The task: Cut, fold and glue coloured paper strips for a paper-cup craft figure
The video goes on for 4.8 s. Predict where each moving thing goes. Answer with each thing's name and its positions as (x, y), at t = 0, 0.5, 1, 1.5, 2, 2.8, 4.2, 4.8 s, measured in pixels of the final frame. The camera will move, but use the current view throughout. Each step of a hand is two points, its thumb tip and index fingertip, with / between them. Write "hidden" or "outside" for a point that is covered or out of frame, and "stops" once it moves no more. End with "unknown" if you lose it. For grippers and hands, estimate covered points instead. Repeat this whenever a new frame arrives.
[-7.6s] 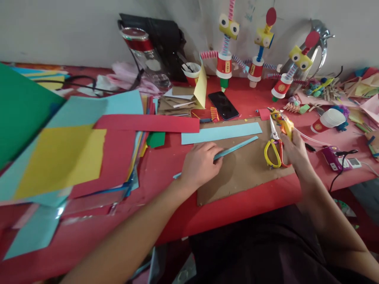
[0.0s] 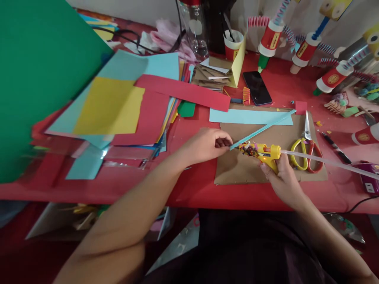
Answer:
yellow hot glue gun: (266, 154) (262, 153) (267, 149) (285, 141) (276, 145) (292, 137) (294, 138) (312, 129)
right hand: (261, 165)/(267, 160) (259, 163)/(266, 158) (264, 159)/(271, 155) (279, 150)/(285, 146) (271, 156)/(275, 147) (286, 145)/(291, 140) (288, 146)/(293, 145) (307, 132)/(308, 132)

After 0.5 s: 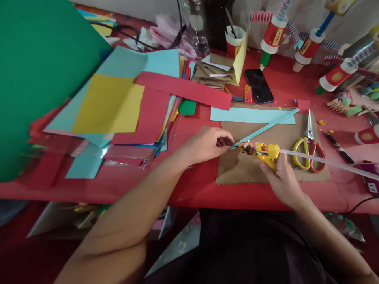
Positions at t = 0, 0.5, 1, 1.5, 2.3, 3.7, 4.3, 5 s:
yellow hot glue gun: (265, 153) (270, 149) (288, 140) (279, 145) (296, 136) (298, 138) (316, 128) (317, 131)
right hand: (261, 163)/(268, 158) (266, 159)/(273, 154) (281, 150)/(287, 146) (274, 155)/(278, 147) (288, 145)/(294, 139) (291, 146)/(296, 145) (310, 131)/(311, 131) (263, 146)/(250, 139)

